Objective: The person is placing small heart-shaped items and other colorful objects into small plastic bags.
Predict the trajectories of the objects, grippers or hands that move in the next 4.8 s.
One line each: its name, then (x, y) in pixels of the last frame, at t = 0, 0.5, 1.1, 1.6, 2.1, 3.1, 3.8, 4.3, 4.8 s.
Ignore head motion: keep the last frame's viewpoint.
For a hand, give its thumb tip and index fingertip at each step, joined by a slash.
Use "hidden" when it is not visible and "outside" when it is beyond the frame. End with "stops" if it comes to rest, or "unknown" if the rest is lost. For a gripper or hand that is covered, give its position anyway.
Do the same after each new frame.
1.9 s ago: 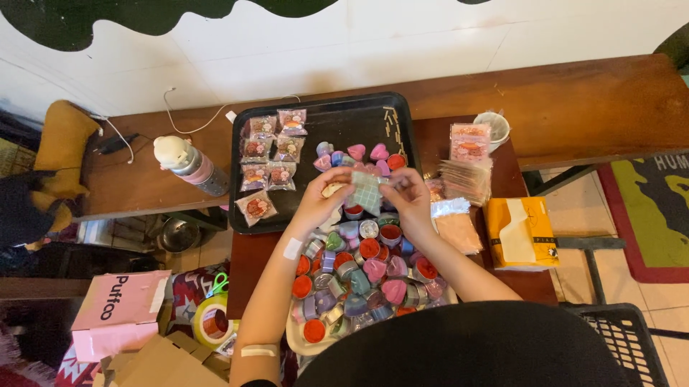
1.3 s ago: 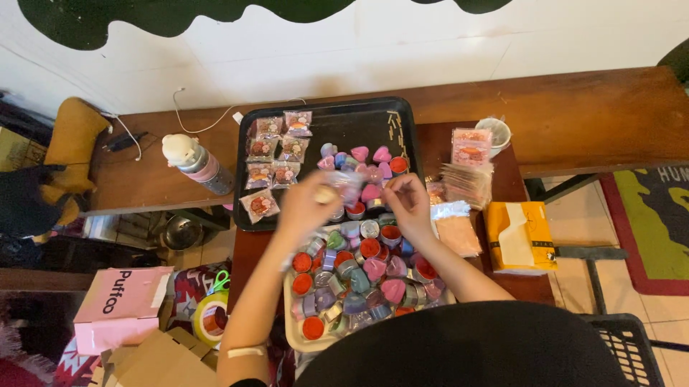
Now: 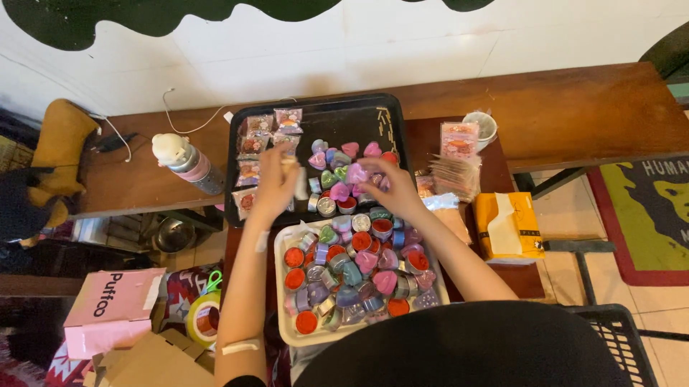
crumpled white tissue: (295, 176) (355, 201) (348, 205) (338, 198) (328, 183) (341, 184) (436, 215) (399, 179) (324, 187)
pink heart candle: (357, 174) (361, 184) (365, 196) (350, 203) (354, 191) hidden hidden hidden hidden
small pink printed bag: hidden hidden hidden hidden hidden hidden (454, 201) (430, 188) (345, 155)
stack of flat pink bags: (448, 216) (448, 216) (448, 216) (448, 216) (448, 216) (451, 220) (463, 227) (446, 208) (446, 217)
left hand: (297, 164)/(288, 143) (343, 200)/(348, 167) (348, 196)/(355, 187) (343, 189)/(343, 182) (326, 176)/(316, 156) (333, 179)/(335, 155) (444, 223)/(449, 200) (414, 183)/(406, 180) (330, 161)/(327, 150)
right hand: (361, 187)/(360, 161) (363, 203)/(361, 177) (360, 209)/(364, 184) (356, 217)/(357, 191) (362, 201)/(364, 189) (449, 257)/(448, 235) (456, 214)/(458, 207) (432, 225)/(440, 221) (413, 209)/(420, 207)

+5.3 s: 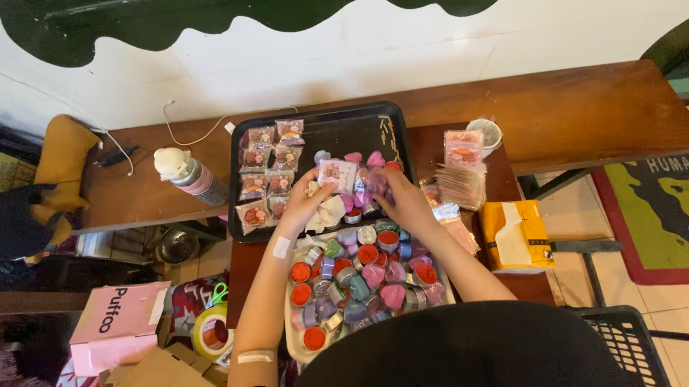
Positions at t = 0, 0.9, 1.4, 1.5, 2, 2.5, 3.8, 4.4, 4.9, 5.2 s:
pink heart candle: (376, 183) (365, 187) (362, 189) (362, 189) (362, 190) (360, 190) (358, 196) (359, 199) stops
small pink printed bag: (337, 175) (340, 179) (336, 178) (336, 177) (338, 183) (335, 186) (352, 196) (359, 197) stops
left hand: (334, 185)/(331, 171) (337, 190)/(337, 184) (338, 190)/(335, 187) (339, 190)/(335, 186) (345, 198)/(344, 193) (345, 198)/(346, 192) (351, 207)/(350, 194) (347, 200)/(347, 195) stops
right hand: (375, 198)/(379, 171) (369, 201)/(375, 171) (368, 203)/(373, 173) (368, 202)/(372, 173) (367, 203)/(370, 180) (367, 204)/(373, 185) (373, 198)/(375, 182) (372, 200)/(372, 185) (372, 198)/(374, 182) (374, 197)/(372, 190)

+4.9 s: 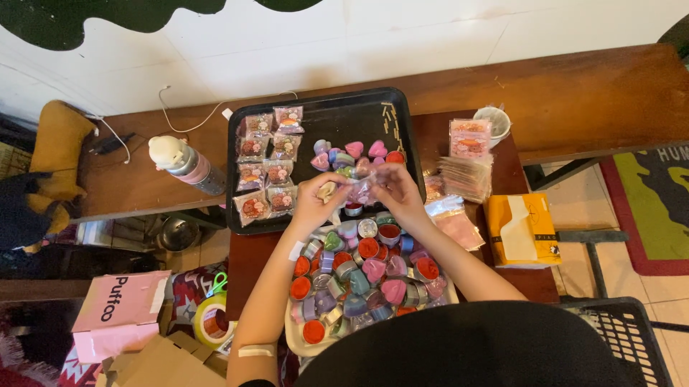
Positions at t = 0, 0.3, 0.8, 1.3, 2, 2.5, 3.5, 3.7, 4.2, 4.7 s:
crumpled white tissue: (326, 192) (326, 191) (330, 192) (328, 194) (336, 205) (339, 203) (342, 201) (336, 198) (290, 171) (297, 169)
pink heart candle: (363, 192) (362, 193) (364, 195) (363, 192) (365, 192) (364, 192) (364, 189) (362, 189) (312, 116) (307, 119)
small pink printed bag: (362, 189) (362, 190) (363, 191) (363, 189) (362, 184) (362, 183) (364, 188) (362, 189) (312, 115) (307, 119)
left hand: (349, 191)/(348, 184) (348, 189)/(346, 181) (355, 194)/(352, 182) (350, 191)/(351, 184) (350, 193)/(345, 190) (345, 191)/(335, 194) (348, 191)/(354, 175) (335, 189)/(348, 170) (297, 166)/(292, 154) (301, 168)/(301, 156)
right hand: (374, 189)/(376, 172) (376, 188)/(374, 180) (376, 188)/(380, 186) (378, 187)/(375, 182) (382, 184)/(381, 185) (376, 190)/(388, 190) (379, 186)/(376, 180) (378, 183)/(376, 178) (321, 106)/(326, 105) (320, 124)/(320, 117)

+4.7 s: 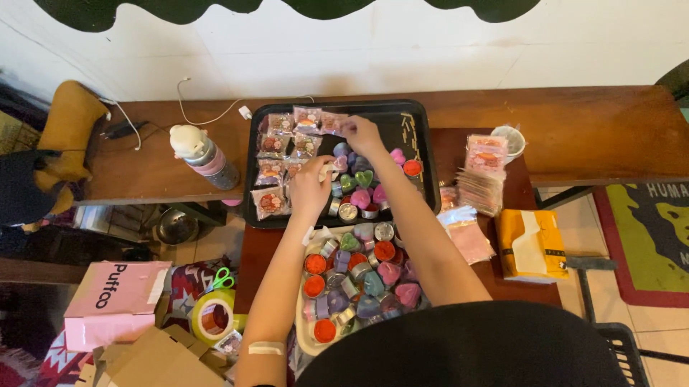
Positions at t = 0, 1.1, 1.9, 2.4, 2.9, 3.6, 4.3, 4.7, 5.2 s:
crumpled white tissue: (326, 171) (331, 190) (364, 203) (378, 198) (379, 212) (390, 205) (370, 166) (362, 171) (364, 210)
left hand: (330, 170)/(331, 159) (339, 197)/(337, 180) (383, 208)/(378, 195) (365, 186)/(383, 172) (377, 199)/(390, 191) (389, 216)/(394, 192) (368, 169)/(369, 160) (354, 181)/(367, 157) (385, 223)/(381, 196)
right hand: (344, 129)/(344, 123) (475, 257)/(470, 245) (385, 220)/(387, 191) (398, 212)/(403, 195) (395, 217)/(402, 200) (398, 212)/(408, 198) (404, 203)/(412, 189) (405, 204)/(411, 189) (429, 222)/(421, 200)

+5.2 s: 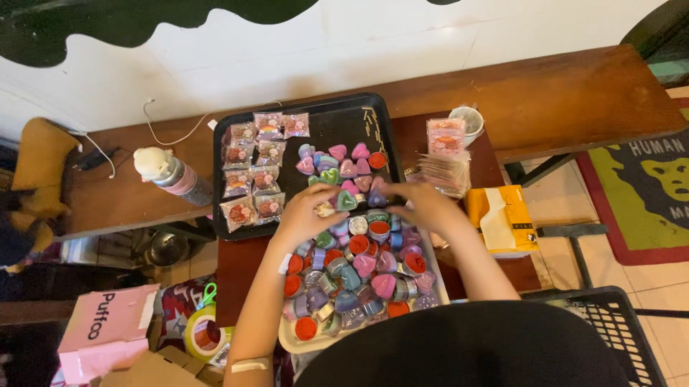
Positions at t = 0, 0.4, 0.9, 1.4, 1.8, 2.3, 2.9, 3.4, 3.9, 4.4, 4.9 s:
crumpled white tissue: (324, 209) (318, 189) (323, 201) (392, 207) (400, 200) (401, 197) (402, 195) (320, 178) (317, 198) (305, 188) (305, 191)
green heart candle: (346, 201) hidden hidden hidden hidden hidden hidden hidden (333, 192) (349, 181) (358, 175)
small pink printed bag: hidden hidden hidden (415, 202) (427, 197) (418, 179) (418, 178) (345, 150) (339, 164) (316, 168) (329, 195)
stack of flat pink bags: (431, 214) (427, 209) (431, 219) (437, 222) (438, 219) (435, 206) (434, 211) (418, 207) (431, 225) stops
left hand: (346, 219)/(340, 193) (325, 193)/(321, 195) (325, 192)/(315, 175) (413, 216)/(406, 201) (418, 208)/(418, 197) (410, 183)/(396, 197) (414, 177)/(397, 195) (334, 168)/(333, 160) (335, 206)/(331, 177) (311, 179)/(299, 173) (314, 197)/(324, 196)
right hand: (388, 212)/(379, 192) (437, 227)/(436, 217) (430, 193)/(430, 186) (423, 189)/(419, 177) (440, 190)/(447, 178) (420, 220)/(421, 207) (416, 225)/(426, 218) (412, 218)/(418, 209) (334, 201)/(336, 181) (344, 194)/(348, 174) (352, 187)/(355, 167)

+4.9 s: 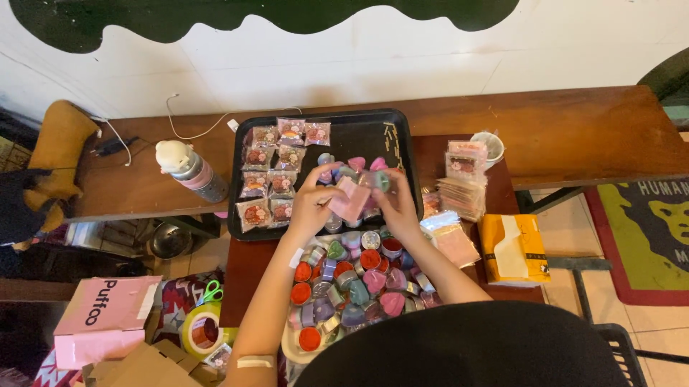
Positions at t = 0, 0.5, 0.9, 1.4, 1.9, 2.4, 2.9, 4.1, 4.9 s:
crumpled white tissue: (328, 192) (327, 195) (327, 196) (319, 194) (328, 203) (327, 206) (331, 210) (332, 204) (331, 198)
green heart candle: (381, 182) (383, 183) (377, 186) (376, 198) (367, 186) (369, 185) (362, 193) (354, 196) (354, 196)
small pink printed bag: (351, 199) (358, 196) (355, 201) (338, 189) (350, 187) (349, 192) (352, 196) (352, 200) (352, 204)
left hand: (337, 199)/(347, 199) (336, 197)/(350, 191) (349, 196)/(348, 182) (339, 188)/(337, 182) (350, 197)/(343, 193) (344, 196)/(343, 193) (351, 200)/(349, 189) stops
right hand: (374, 193)/(379, 174) (375, 197)/(381, 171) (371, 204)/(377, 176) (379, 205)/(376, 187) (368, 200)/(372, 184) (371, 197)/(377, 178) (365, 202)/(364, 184) (367, 203)/(369, 196) (370, 201)/(369, 195)

